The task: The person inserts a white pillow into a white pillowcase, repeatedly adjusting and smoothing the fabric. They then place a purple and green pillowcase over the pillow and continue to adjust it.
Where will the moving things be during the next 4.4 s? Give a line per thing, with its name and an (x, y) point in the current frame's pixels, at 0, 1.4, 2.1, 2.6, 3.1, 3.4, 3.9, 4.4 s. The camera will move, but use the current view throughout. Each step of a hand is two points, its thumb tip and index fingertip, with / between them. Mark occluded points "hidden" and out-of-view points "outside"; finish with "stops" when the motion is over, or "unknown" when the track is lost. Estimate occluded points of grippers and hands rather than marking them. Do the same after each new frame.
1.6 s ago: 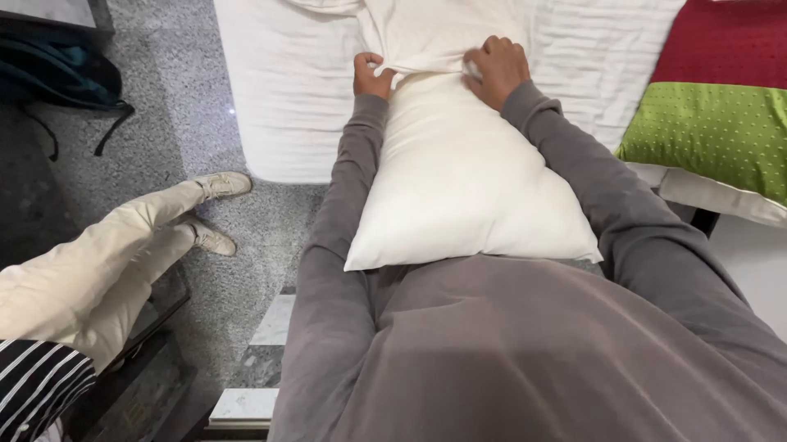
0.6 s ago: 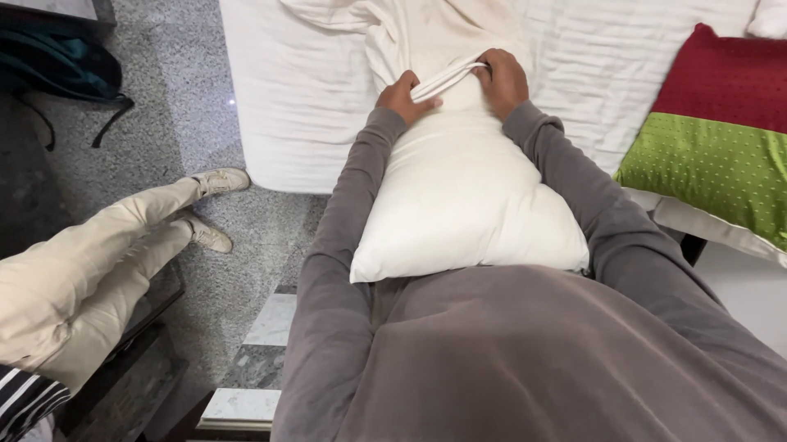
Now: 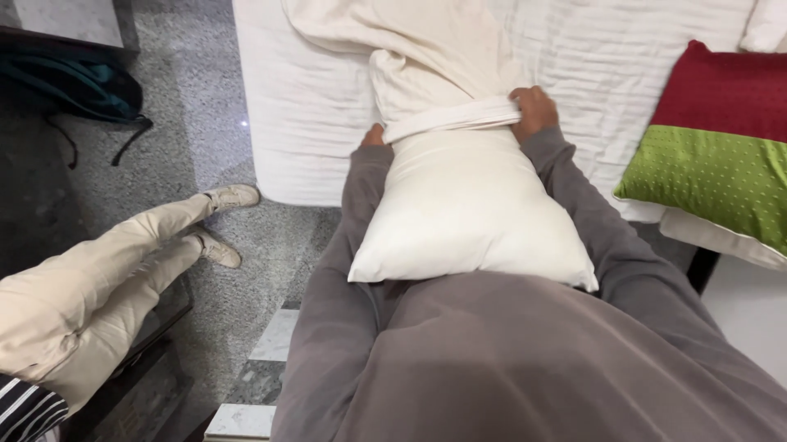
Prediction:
white pillow: (465, 190) (531, 239) (531, 173) (501, 168) (520, 187) (540, 184) (568, 168) (535, 185)
white pillowcase: (430, 55) (538, 80) (500, 27) (489, 37) (502, 73) (523, 57) (551, 42) (494, 82)
left hand: (388, 142)/(382, 131) (448, 159)/(439, 152) (446, 117)/(440, 116) (393, 91)/(391, 78) (412, 147)/(412, 147) (432, 93)/(419, 99) (442, 104)/(437, 90) (452, 161)/(440, 153)
right hand: (511, 111)/(512, 96) (641, 124)/(624, 110) (596, 106)/(600, 110) (598, 69)/(598, 79) (568, 117)/(575, 121) (599, 90)/(606, 59) (660, 45)/(664, 39) (578, 114)/(580, 102)

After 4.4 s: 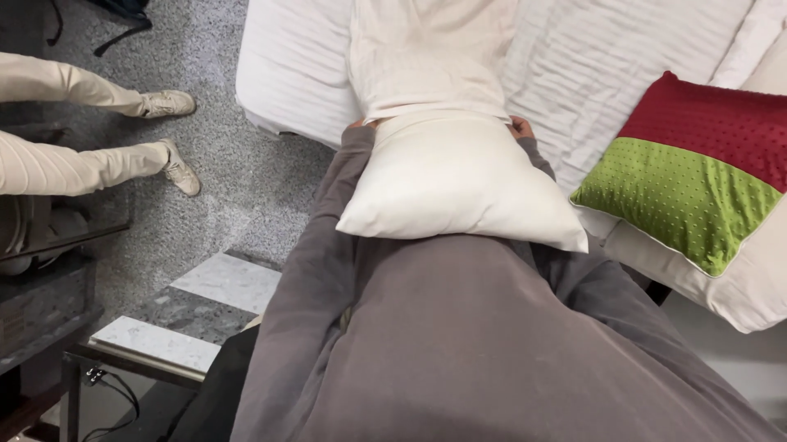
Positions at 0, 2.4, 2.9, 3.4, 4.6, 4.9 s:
white pillow: (449, 166) (466, 184) (447, 182) (460, 193) (461, 151) (442, 117)
white pillowcase: (430, 55) (479, 169) (494, 206) (477, 182) (470, 139) (451, 95)
left hand: (371, 102)/(366, 98) (381, 115)/(372, 109) (381, 114)/(372, 112) (405, 124)/(404, 120) (367, 125)/(360, 128) (356, 114)/(356, 100)

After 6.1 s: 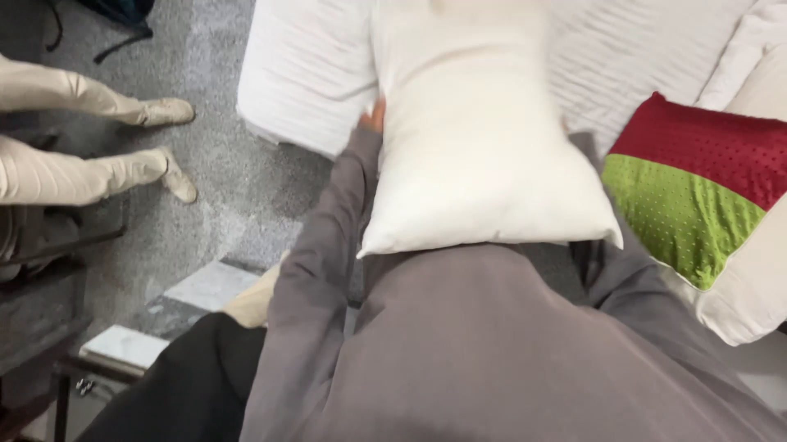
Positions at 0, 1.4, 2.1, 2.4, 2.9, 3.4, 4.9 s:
white pillow: (480, 147) (479, 172) (467, 173) (472, 171) (474, 158) (519, 164) (496, 131)
white pillowcase: (461, 18) (447, 77) (446, 83) (446, 79) (487, 61) (452, 67) (508, 78)
left hand: (383, 99)/(378, 115) (401, 97)/(408, 110) (382, 122)/(380, 121) (391, 150)/(386, 138) (399, 73)/(399, 65) (511, 53)/(504, 57) (549, 134)/(560, 113)
right hand: (508, 92)/(500, 79) (524, 89)/(528, 91) (527, 97)/(526, 118) (512, 107)/(513, 106) (504, 163)/(490, 121) (498, 137)/(530, 67) (531, 105)/(544, 95)

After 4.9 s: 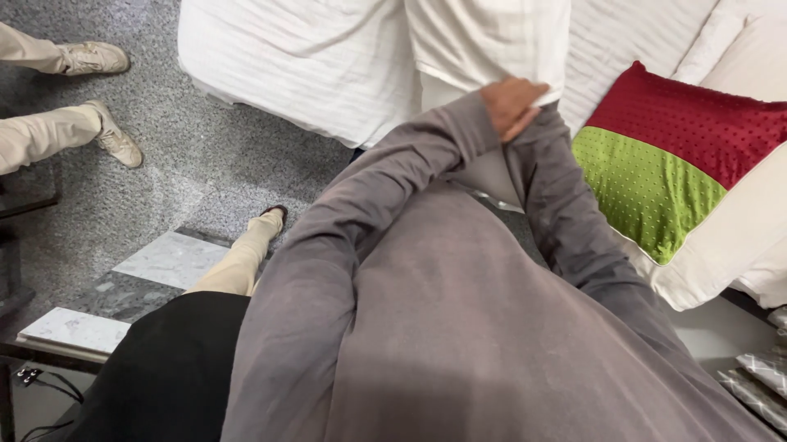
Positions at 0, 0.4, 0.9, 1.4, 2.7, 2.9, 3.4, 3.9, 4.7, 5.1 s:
white pillow: (473, 104) (480, 131) (481, 127) (472, 128) (448, 156) (456, 150) (445, 188) (452, 189) (462, 177) (443, 166)
white pillowcase: (492, 43) (511, 46) (486, 32) (496, 26) (476, 59) (482, 53) (472, 84) (486, 95) (500, 92) (473, 83)
left hand: (531, 115)/(546, 91) (454, 73)/(448, 43) (423, 55)/(407, 39) (406, 43)/(403, 26) (374, 131)/(378, 120) (379, 121)/(376, 110) (455, 132)/(455, 113) (407, 142)/(408, 128) (410, 106)/(408, 90) (380, 95)/(388, 79)
right hand: (515, 77)/(529, 66) (515, 67)/(543, 40) (549, 48)/(540, 42) (580, 87)/(574, 74) (515, 137)/(520, 139) (538, 102)/(535, 104) (477, 164)/(482, 178) (499, 184)/(510, 187) (527, 156)/(527, 147) (516, 139)/(522, 126)

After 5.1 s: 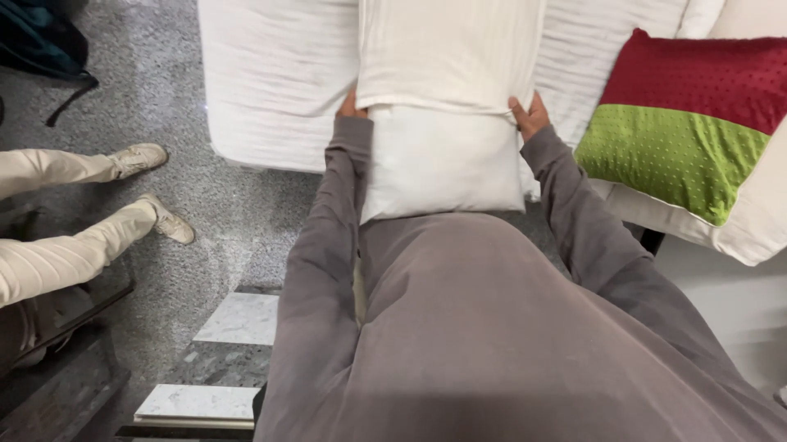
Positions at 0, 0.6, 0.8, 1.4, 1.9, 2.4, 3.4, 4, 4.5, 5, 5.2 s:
white pillow: (443, 147) (429, 147) (411, 151) (388, 177) (402, 177) (403, 176) (441, 150) (383, 167) (374, 165) (379, 190) (379, 191)
white pillowcase: (449, 55) (435, 52) (415, 63) (399, 79) (393, 73) (395, 71) (443, 42) (378, 54) (364, 54) (365, 76) (358, 80)
left hand: (362, 96)/(365, 79) (375, 144)/(370, 137) (366, 141)/(358, 124) (373, 138)/(381, 135) (362, 161)/(364, 156) (358, 122)/(363, 101) (377, 110)/(387, 111) (359, 160)/(336, 119) (327, 142)/(315, 108) (329, 181)/(339, 176) (332, 178)/(335, 168)
right hand: (510, 98)/(515, 82) (460, 102)/(464, 94) (448, 109)/(453, 107) (417, 166)/(422, 163) (451, 112)/(460, 96) (446, 106)/(447, 96) (396, 87)/(405, 65) (384, 134)/(366, 121) (396, 102)/(399, 101) (413, 160)/(414, 161) (420, 161)/(423, 143)

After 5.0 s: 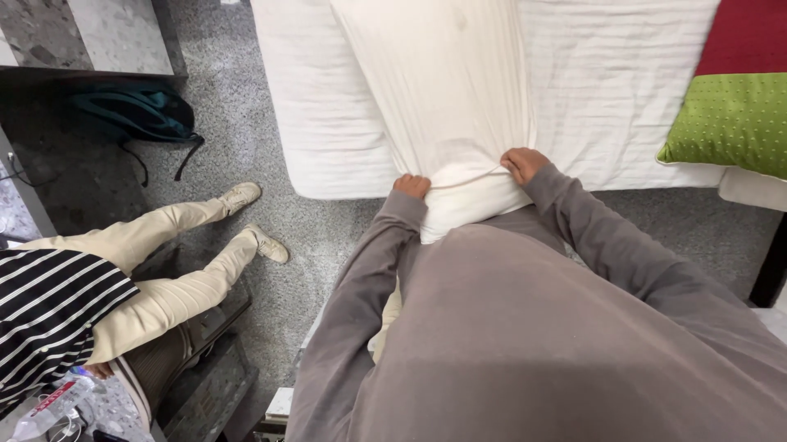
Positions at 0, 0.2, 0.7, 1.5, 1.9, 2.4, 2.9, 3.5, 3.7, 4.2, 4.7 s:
white pillow: (470, 196) (470, 198) (469, 195) (503, 183) (513, 201) (516, 199) (522, 214) (533, 185) stops
white pillowcase: (443, 86) (437, 91) (434, 92) (459, 92) (471, 105) (472, 107) (482, 103) (479, 91) (485, 93) (478, 89) (479, 80)
left hand: (418, 194)/(426, 189) (421, 192)/(422, 181) (433, 165)/(389, 140) (420, 200)/(420, 194) (431, 202)/(427, 191) (436, 178)/(439, 168) (471, 207)/(461, 205) (466, 152)/(466, 149) (461, 145)/(461, 142) (464, 156)/(455, 148) (477, 144)/(431, 129)
right hand: (502, 162)/(504, 162) (512, 162)/(513, 143) (509, 127)/(516, 101) (578, 106)/(575, 107) (561, 161)/(569, 137) (571, 131)/(561, 126) (575, 173)/(570, 168) (549, 105)/(554, 100) (555, 99)/(560, 96) (555, 115)/(561, 107) (559, 96)/(550, 80)

